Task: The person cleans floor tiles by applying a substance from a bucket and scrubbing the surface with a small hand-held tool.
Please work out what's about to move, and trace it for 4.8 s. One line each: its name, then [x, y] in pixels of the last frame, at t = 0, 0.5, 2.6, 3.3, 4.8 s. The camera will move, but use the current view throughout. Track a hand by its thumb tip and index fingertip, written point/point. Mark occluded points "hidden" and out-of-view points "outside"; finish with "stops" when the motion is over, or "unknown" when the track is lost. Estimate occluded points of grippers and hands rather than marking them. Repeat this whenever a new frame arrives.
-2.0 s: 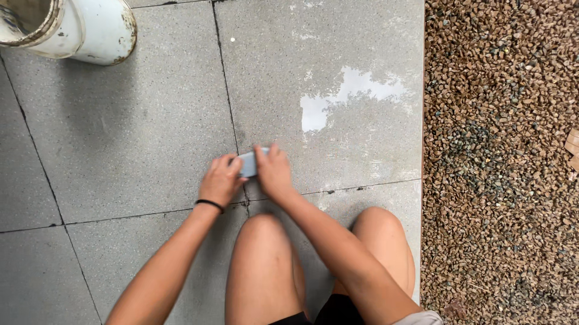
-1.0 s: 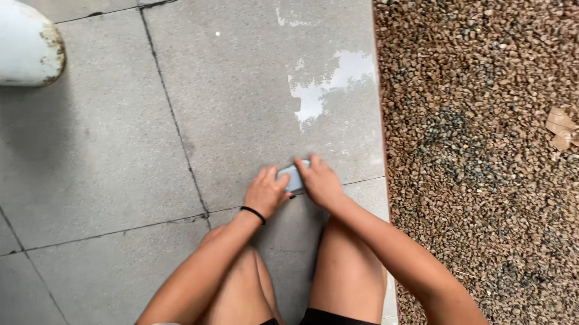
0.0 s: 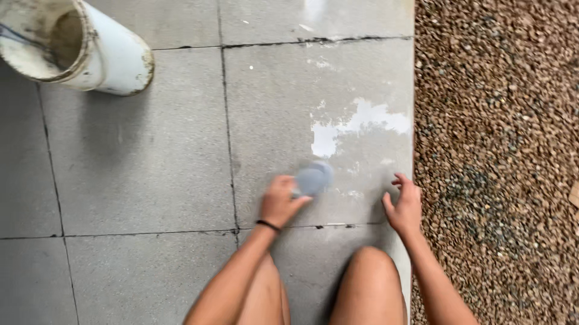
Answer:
small gray-blue scrub brush: [308, 181] [115, 164] [110, 161] [103, 159] [58, 73]
left hand: [307, 200]/[295, 188] [125, 183]/[87, 164] [125, 175]/[95, 166] [115, 172]/[88, 163] [58, 83]/[44, 61]
right hand: [388, 195]/[396, 175] [162, 95]/[178, 85] [49, 12]/[75, 15] [94, 88]/[82, 75] [204, 112]/[218, 91]

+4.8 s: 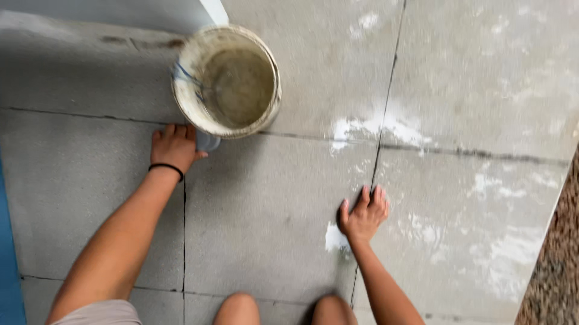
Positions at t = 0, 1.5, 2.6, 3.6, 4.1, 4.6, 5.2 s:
small gray-blue scrub brush: [203, 140] [258, 141] [380, 159] [201, 156] [244, 167] [366, 185] [358, 180]
left hand: [203, 151]/[190, 127] [257, 159]/[261, 127] [372, 156]/[384, 142] [207, 171]/[198, 140] [248, 184]/[241, 154] [358, 183]/[365, 173] [350, 197]/[366, 175]
right hand: [344, 201]/[366, 187] [350, 210]/[363, 192] [352, 210]/[364, 194] [350, 210]/[363, 194] [350, 210]/[363, 194] [358, 205]/[380, 179] [361, 201]/[372, 172]

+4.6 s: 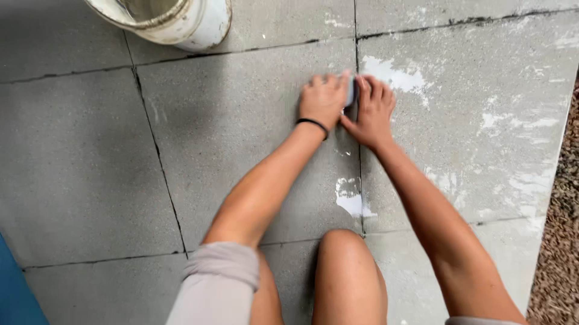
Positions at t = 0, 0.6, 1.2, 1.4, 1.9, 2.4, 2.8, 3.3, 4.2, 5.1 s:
small gray-blue scrub brush: [346, 91] [335, 87] [343, 86] [329, 92] [262, 109] [161, 129] [154, 132] [181, 133] [304, 123] [326, 129]
left hand: [337, 92]/[341, 77] [331, 111]/[340, 72] [338, 90]/[342, 81] [324, 95]/[326, 89] [264, 121]/[260, 95] [173, 140]/[157, 125] [165, 146]/[147, 135] [191, 147]/[177, 137] [305, 132]/[302, 108] [323, 143]/[324, 119]
right hand: [343, 119]/[359, 79] [345, 113]/[349, 74] [340, 110]/[340, 78] [333, 113]/[332, 82] [270, 116]/[269, 90] [170, 129]/[167, 118] [168, 139]/[159, 121] [193, 141]/[187, 122] [309, 133]/[308, 105] [334, 143]/[333, 113]

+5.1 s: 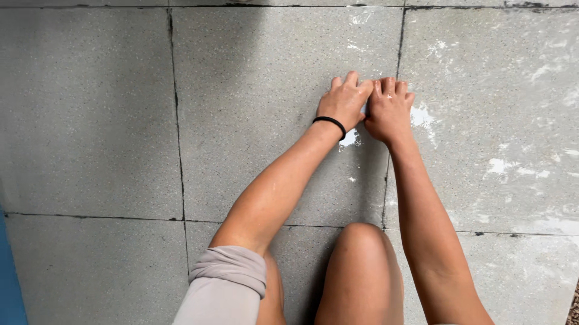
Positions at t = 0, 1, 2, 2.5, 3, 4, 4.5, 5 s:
small gray-blue scrub brush: [365, 102] [192, 120] [237, 121] [298, 123] [372, 124] [324, 138] [248, 149] [191, 156]
left hand: [360, 117]/[367, 90] [198, 136]/[187, 120] [241, 137]/[232, 121] [298, 138]/[294, 116] [368, 131]/[372, 120] [321, 153]/[321, 137] [249, 161]/[243, 146] [196, 173]/[186, 157]
right hand: [371, 120]/[375, 87] [202, 128]/[203, 107] [246, 137]/[244, 108] [307, 134]/[302, 105] [376, 141]/[378, 112] [333, 149]/[332, 124] [260, 155]/[252, 131] [195, 173]/[193, 142]

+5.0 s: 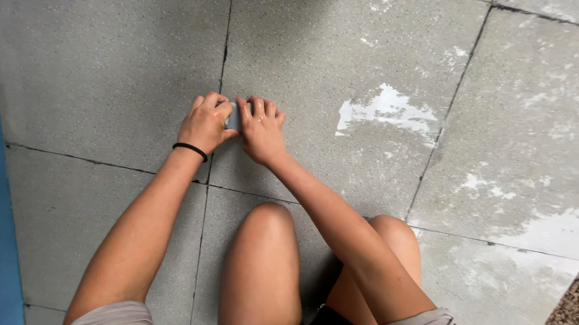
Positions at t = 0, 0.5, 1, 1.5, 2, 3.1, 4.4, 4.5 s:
small gray-blue scrub brush: [233, 116] [253, 127] [333, 146] [429, 176] [376, 169] [240, 160] [426, 205] [424, 199]
left hand: [234, 136]/[227, 116] [255, 145]/[247, 127] [328, 161]/[324, 143] [412, 188]/[422, 164] [365, 181]/[368, 161] [230, 174]/[230, 155] [411, 202]/[422, 186] [400, 204]/[413, 180]
right hand: [236, 135]/[241, 102] [262, 145]/[260, 112] [339, 165]/[334, 129] [424, 195]/[428, 158] [371, 186]/[375, 147] [251, 175]/[240, 144] [434, 203]/[426, 189] [432, 188]/[425, 174]

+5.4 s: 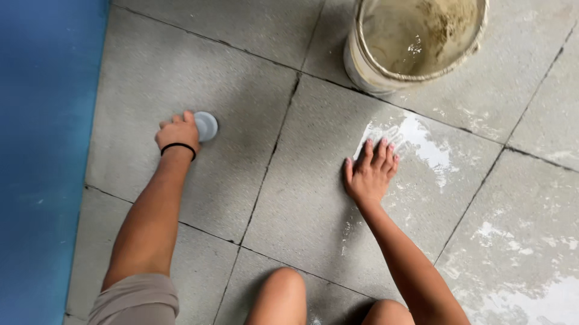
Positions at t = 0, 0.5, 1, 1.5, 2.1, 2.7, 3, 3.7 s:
small gray-blue scrub brush: [200, 127] [192, 126] [190, 128] [191, 125] [202, 126] [196, 89] stops
left hand: [192, 139]/[185, 121] [201, 146]/[181, 127] [200, 148]/[178, 128] [200, 148]/[177, 127] [200, 143]/[201, 105] [189, 108]/[202, 75] [189, 101]/[204, 70] [192, 108]/[204, 70]
right hand: [345, 161]/[370, 139] [348, 158]/[370, 137] [348, 158]/[370, 137] [350, 158]/[369, 139] [353, 152]/[374, 139] [331, 143]/[360, 140] [330, 143]/[362, 141] [337, 146]/[363, 142]

